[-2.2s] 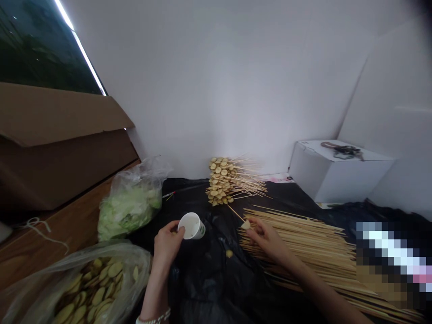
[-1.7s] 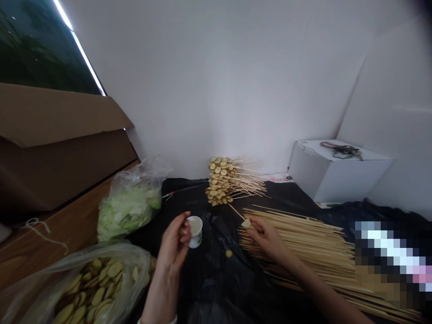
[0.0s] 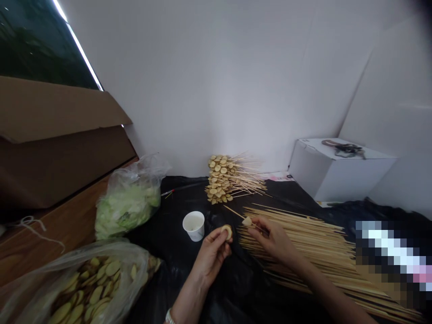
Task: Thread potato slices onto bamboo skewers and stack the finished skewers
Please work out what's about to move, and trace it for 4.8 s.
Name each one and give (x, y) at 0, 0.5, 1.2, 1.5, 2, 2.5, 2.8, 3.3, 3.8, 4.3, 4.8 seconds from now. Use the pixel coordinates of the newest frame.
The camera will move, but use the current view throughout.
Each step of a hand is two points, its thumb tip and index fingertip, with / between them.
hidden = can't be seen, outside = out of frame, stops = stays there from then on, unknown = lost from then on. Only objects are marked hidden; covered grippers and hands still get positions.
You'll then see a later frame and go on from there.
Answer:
bamboo skewer with potato wedge: (247, 221) (243, 230) (243, 231) (242, 231) (242, 232) (240, 235) (240, 236) (240, 237) (240, 237) (246, 236) (241, 234)
round potato slice: (227, 232) (211, 224) (207, 222) (206, 222) (207, 223) (207, 224) (208, 225) (208, 225) (209, 226) (216, 227) (211, 226)
left hand: (228, 232)/(227, 229) (215, 226)/(213, 225) (209, 223)/(208, 222) (209, 223)/(208, 220) (210, 223)/(210, 224) (211, 224)/(211, 227) (212, 225)/(212, 227) (214, 225)/(214, 227) (215, 226)/(215, 229) (218, 225)/(222, 224) (214, 224)/(218, 228)
right hand: (249, 230)/(248, 227) (251, 232)/(244, 235) (252, 234)/(245, 237) (252, 234)/(246, 237) (254, 236)/(245, 239) (250, 239)/(245, 245) (251, 240)/(247, 248) (249, 239)/(250, 251) (248, 241)/(249, 252) (252, 236)/(254, 244) (249, 237)/(253, 249)

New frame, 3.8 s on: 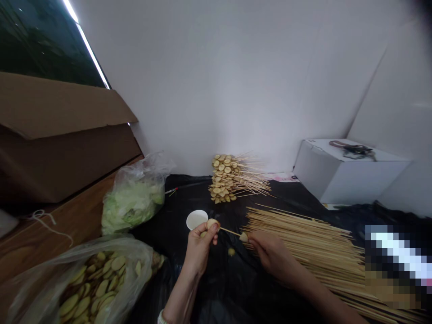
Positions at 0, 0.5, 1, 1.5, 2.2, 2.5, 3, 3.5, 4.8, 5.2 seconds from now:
round potato slice: (213, 225) (220, 226) (215, 225) (216, 226) (219, 227) stops
left hand: (219, 226)/(219, 228) (222, 224)/(226, 224) (218, 223)/(222, 227) (219, 224)/(222, 228) (223, 226)/(226, 229) (225, 226)/(227, 233) (226, 227)/(228, 234) (219, 224)/(223, 227) stops
right hand: (252, 241)/(253, 253) (256, 237)/(259, 245) (253, 238)/(257, 250) (254, 239)/(258, 252) (256, 240)/(256, 250) (252, 244)/(256, 254) (250, 246)/(254, 255) (252, 239)/(260, 254) (248, 245)/(253, 258) (246, 248)/(249, 258)

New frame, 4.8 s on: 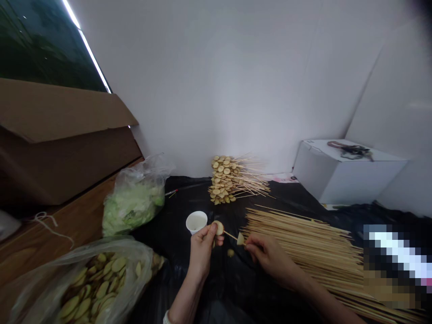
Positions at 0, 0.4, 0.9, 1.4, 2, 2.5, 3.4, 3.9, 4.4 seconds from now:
bamboo skewer with potato wedge: (240, 239) (239, 243) (240, 240) (240, 244) (240, 236) (242, 237) (240, 237) (245, 230) (247, 228)
round potato slice: (218, 228) (219, 229) (220, 228) (221, 230) (221, 229) (223, 231) (229, 234) (234, 226) (237, 224)
left hand: (218, 225)/(222, 228) (220, 225)/(224, 229) (221, 225)/(225, 231) (223, 226)/(227, 233) (222, 226)/(226, 231) (224, 227)/(228, 232) (230, 230)/(233, 239) (228, 228)/(232, 233) (230, 240)/(230, 227)
right hand: (247, 246)/(252, 258) (245, 248)/(248, 258) (250, 244)/(248, 254) (246, 249)/(250, 257) (249, 242)/(249, 252) (250, 242)/(250, 252) (245, 240)/(246, 252) (251, 235)/(249, 244) (252, 233)/(250, 240)

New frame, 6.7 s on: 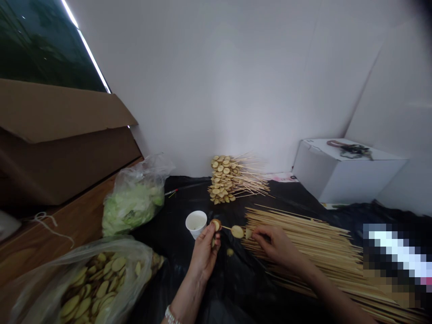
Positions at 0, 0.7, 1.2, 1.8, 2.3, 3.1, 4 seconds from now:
bamboo skewer with potato wedge: (248, 234) (244, 237) (244, 241) (243, 241) (241, 238) (239, 239) (239, 244)
round potato slice: (238, 231) (234, 234) (235, 238) (234, 238) (231, 235) (231, 233) (231, 237)
left hand: (216, 223)/(217, 224) (218, 225)/(220, 227) (220, 226)/(222, 229) (221, 226)/(224, 230) (217, 224)/(220, 224) (218, 225)/(222, 226) (221, 226)/(225, 229)
right hand: (254, 234)/(256, 245) (250, 238)/(252, 249) (248, 245)/(252, 255) (245, 244)/(247, 255) (247, 244)/(250, 254) (248, 243)/(249, 254) (244, 248)/(248, 259)

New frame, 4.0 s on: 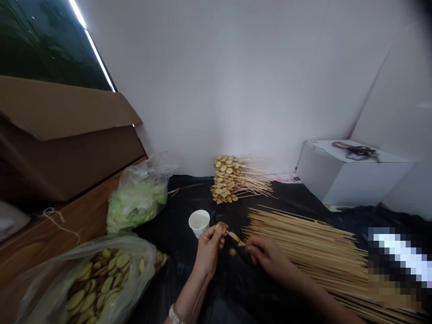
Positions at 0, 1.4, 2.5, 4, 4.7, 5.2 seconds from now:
bamboo skewer with potato wedge: (242, 244) (241, 225) (237, 168) hidden hidden hidden
round potato slice: (234, 237) (233, 222) (228, 164) hidden hidden hidden
round brown-edged potato slice: (222, 228) (222, 217) (222, 160) hidden hidden hidden
small potato scrap: (233, 252) (233, 252) hidden (228, 245) (227, 244) (229, 241)
left hand: (224, 225)/(228, 228) (227, 227)/(231, 231) (248, 255)/(252, 256) (224, 228)/(236, 224) (217, 225)/(233, 221) (227, 245)/(234, 221)
right hand: (247, 248)/(251, 259) (252, 235)/(254, 238) (240, 171)/(239, 173) (249, 214)/(246, 216) (273, 248)/(258, 240) unknown

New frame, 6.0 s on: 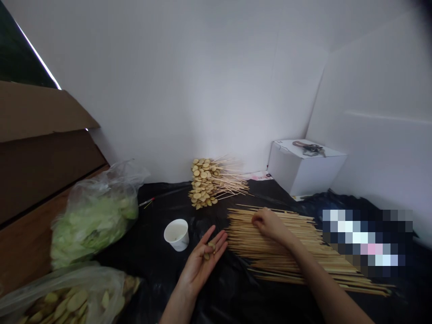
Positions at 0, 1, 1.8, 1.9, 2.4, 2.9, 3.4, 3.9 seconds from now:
small potato scrap: (211, 247) (210, 250) (215, 251) (216, 253) (215, 254) (217, 242) (212, 237) (214, 238)
small potato piece: (207, 255) (204, 258) (209, 257) (210, 259) (210, 262) (208, 265) (205, 264) hidden
bare bamboo skewer: hidden hidden (226, 247) (224, 253) (228, 243) stops
left hand: (213, 252)/(214, 228) (207, 238)/(215, 228) (197, 234)/(216, 226) (198, 234)/(217, 226) (204, 234)/(223, 232) (217, 243)/(216, 238) (210, 239)/(208, 236) (211, 239)/(210, 235)
right hand: (257, 221)/(253, 226) (254, 224)/(251, 226) (230, 249)/(221, 247) (227, 254)/(220, 250) (227, 246)/(223, 248) (228, 243)/(225, 236) (234, 243)/(225, 241) (234, 244)/(225, 241)

